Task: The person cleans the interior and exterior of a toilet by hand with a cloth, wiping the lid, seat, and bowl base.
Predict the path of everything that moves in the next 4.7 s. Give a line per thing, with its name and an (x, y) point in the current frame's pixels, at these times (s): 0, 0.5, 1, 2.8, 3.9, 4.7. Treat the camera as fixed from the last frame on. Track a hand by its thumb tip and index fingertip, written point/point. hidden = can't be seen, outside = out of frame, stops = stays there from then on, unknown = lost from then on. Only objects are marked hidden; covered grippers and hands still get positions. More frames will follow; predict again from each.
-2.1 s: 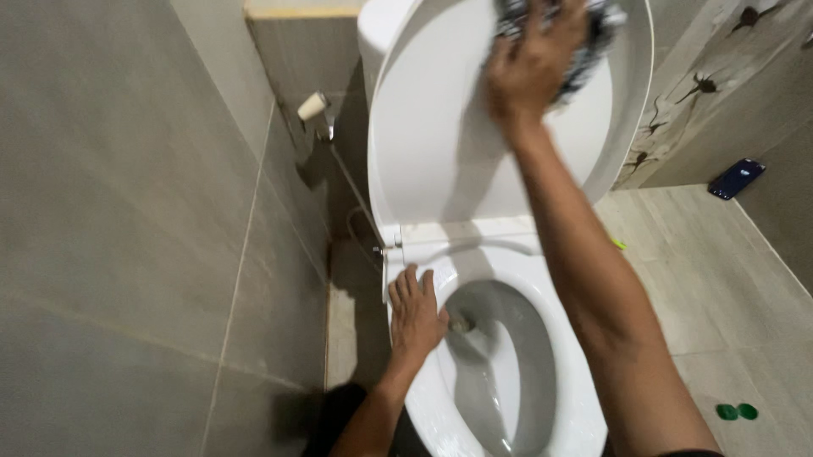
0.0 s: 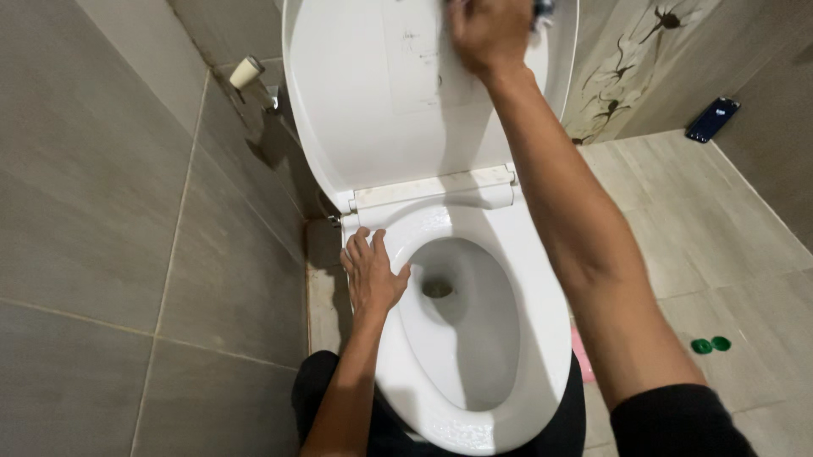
black and white checked cloth: (523, 10) (522, 85) hidden outside (390, 21) (329, 171)
right hand: (454, 18)/outside (485, 93)/(532, 59) unknown

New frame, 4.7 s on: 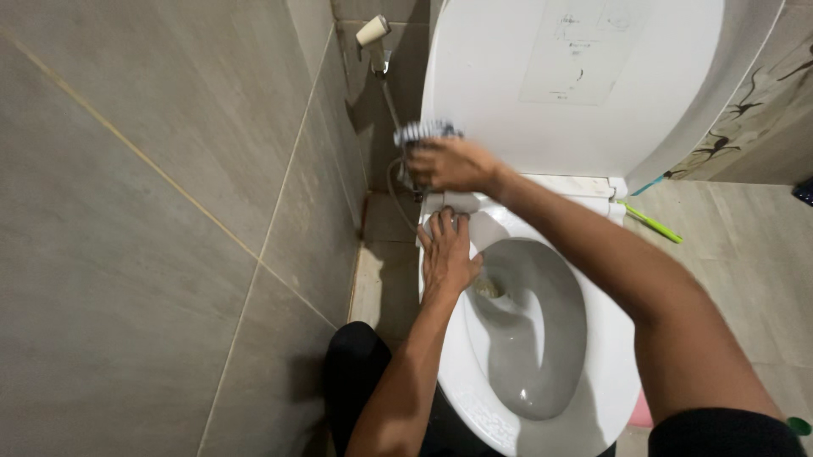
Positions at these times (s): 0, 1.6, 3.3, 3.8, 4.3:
black and white checked cloth: (427, 150) hidden (632, 185) (537, 118) (418, 34)
right hand: (433, 167)/(418, 166) (714, 37)/(769, 16) (635, 167)/(650, 156) unknown

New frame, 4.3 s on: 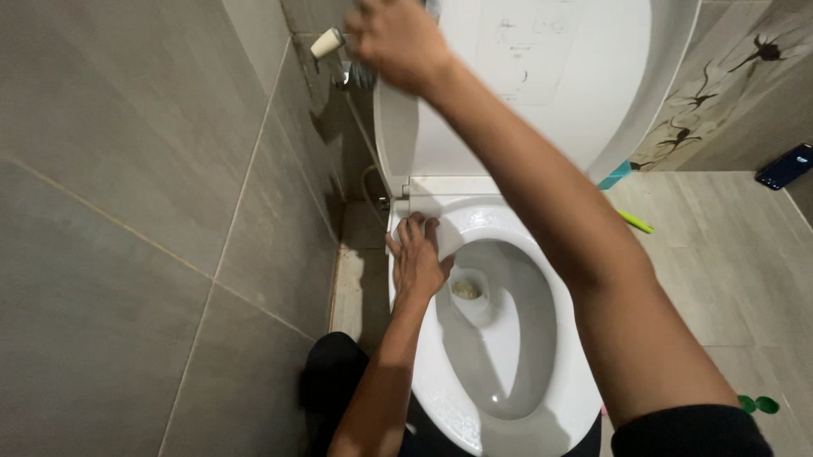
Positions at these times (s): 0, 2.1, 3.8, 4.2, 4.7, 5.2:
black and white checked cloth: (376, 44) (624, 96) hidden (456, 104) (485, 152) (485, 1)
right hand: (367, 48)/(366, 51) (585, 95)/(639, 70) (486, 32)/(492, 50) (459, 133)/(438, 108) (480, 163)/(459, 144) (471, 14)/outside

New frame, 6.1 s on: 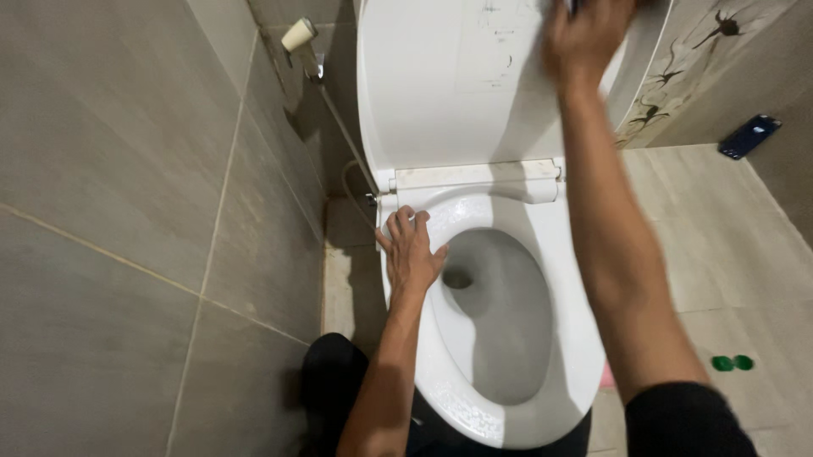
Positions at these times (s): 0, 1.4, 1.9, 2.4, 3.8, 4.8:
black and white checked cloth: (584, 5) (572, 135) hidden hidden hidden (514, 74)
right hand: (564, 21)/outside (547, 109)/(592, 122) unknown

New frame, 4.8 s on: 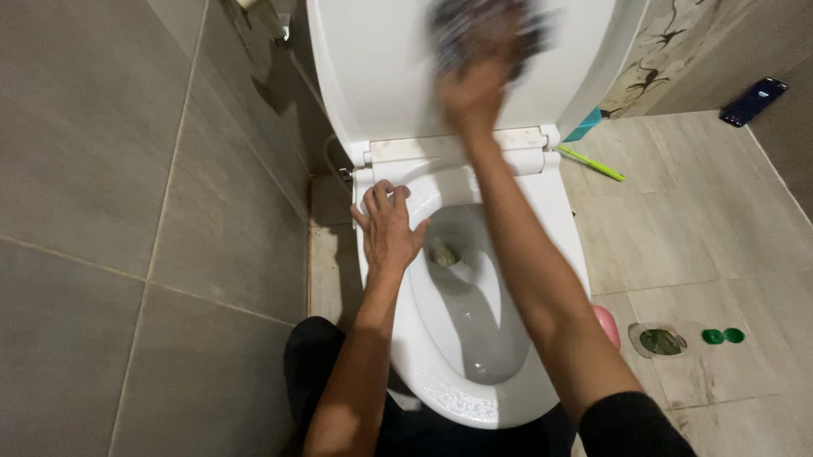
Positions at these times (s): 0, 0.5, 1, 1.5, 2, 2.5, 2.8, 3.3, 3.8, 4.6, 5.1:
black and white checked cloth: (490, 33) (388, 100) (432, 124) (476, 148) (504, 184) (558, 302) (556, 271) (556, 361) (433, 365) (409, 334) (408, 308)
left hand: (426, 224)/(404, 195) (423, 225)/(402, 196) (426, 226)/(404, 196) (429, 225)/(407, 199) (428, 230)/(406, 199) (426, 236)/(406, 207) (415, 255)/(403, 217) (401, 339)/(379, 311) (380, 339)/(384, 306) (439, 355)/(413, 317) (414, 349)/(407, 293)
right hand: (454, 63)/(478, 17) (407, 125)/(389, 105) unknown

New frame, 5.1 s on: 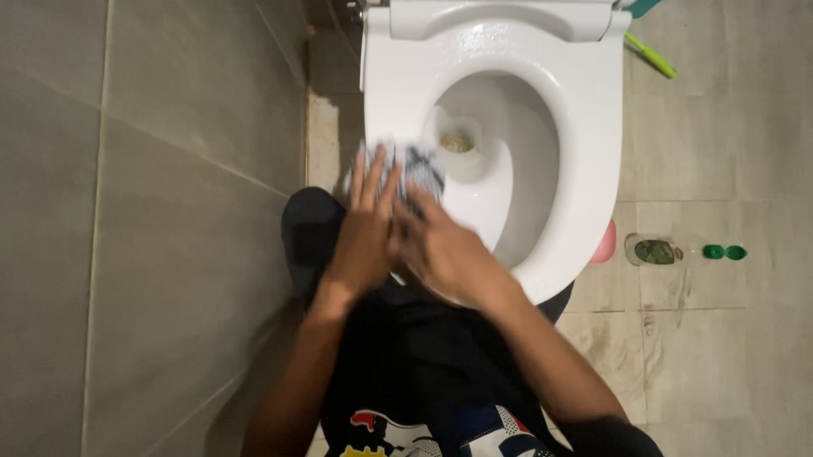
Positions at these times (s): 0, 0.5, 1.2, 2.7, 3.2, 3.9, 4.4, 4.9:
black and white checked cloth: (396, 178) (396, 89) (541, 67) (558, 251) (526, 289) (631, 288) (545, 227) (519, 223)
white toilet seat: (490, 165) (490, 165) (490, 165) (490, 165) (490, 165) (518, 170) outside outside
left hand: (396, 224)/(397, 161) (389, 134)/(390, 84) (520, 109)/(552, 55) (544, 290)/(579, 246) (478, 336)/(506, 285) (462, 300)/(467, 283) outside outside
right hand: (395, 247)/(402, 201) (376, 164)/(395, 117) (526, 110)/(555, 73) (578, 260)/(594, 243) (498, 316)/(517, 280) (634, 294)/(636, 285) (538, 238)/(569, 223) (510, 233)/(540, 218)

